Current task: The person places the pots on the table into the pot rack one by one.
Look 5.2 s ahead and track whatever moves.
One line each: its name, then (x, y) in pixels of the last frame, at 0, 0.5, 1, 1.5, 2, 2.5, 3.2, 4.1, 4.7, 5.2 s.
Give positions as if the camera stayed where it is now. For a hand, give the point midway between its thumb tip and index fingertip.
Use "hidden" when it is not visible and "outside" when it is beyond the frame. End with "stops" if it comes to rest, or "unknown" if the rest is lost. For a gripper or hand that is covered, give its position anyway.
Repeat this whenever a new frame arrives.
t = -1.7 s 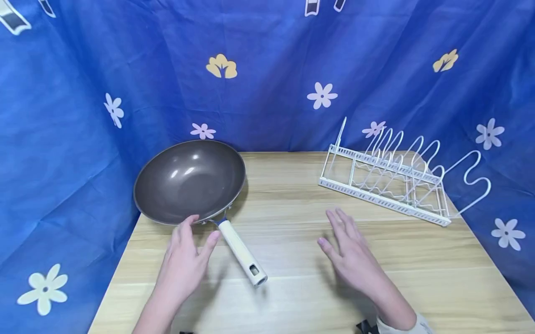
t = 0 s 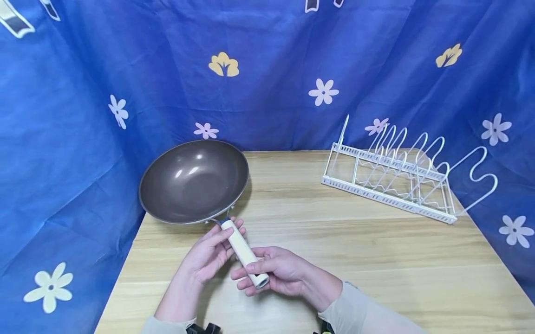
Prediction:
white wok with dark interior: (195, 183) (201, 179) (205, 169) (205, 155) (206, 144) (216, 143) (238, 147) (274, 125) (324, 109) (365, 105)
left hand: (220, 225) (224, 226) (231, 222) (235, 214) (237, 209) (243, 210) (261, 219) (288, 219) (316, 218) (339, 214)
right hand: (225, 264) (227, 269) (236, 271) (245, 270) (249, 266) (250, 271) (261, 276) (279, 269) (298, 267) (317, 261)

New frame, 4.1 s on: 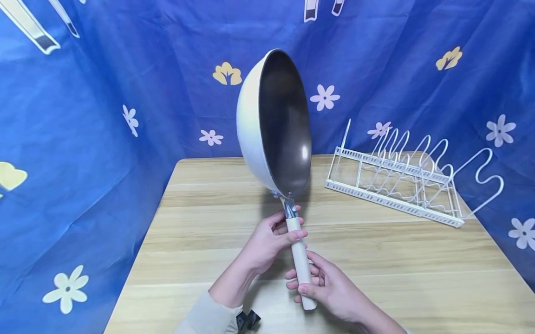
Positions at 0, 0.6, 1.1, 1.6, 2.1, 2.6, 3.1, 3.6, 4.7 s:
white wok with dark interior: (275, 130) (323, 113) (363, 109) (372, 118) (377, 129) (372, 136) (368, 136) (365, 139) (359, 141)
left hand: (290, 221) (317, 219) (340, 216) (350, 213) (356, 212) (357, 214) (357, 213) (354, 217) (353, 219)
right hand: (281, 271) (299, 268) (318, 263) (331, 256) (337, 252) (339, 249) (340, 244) (340, 248) (345, 248)

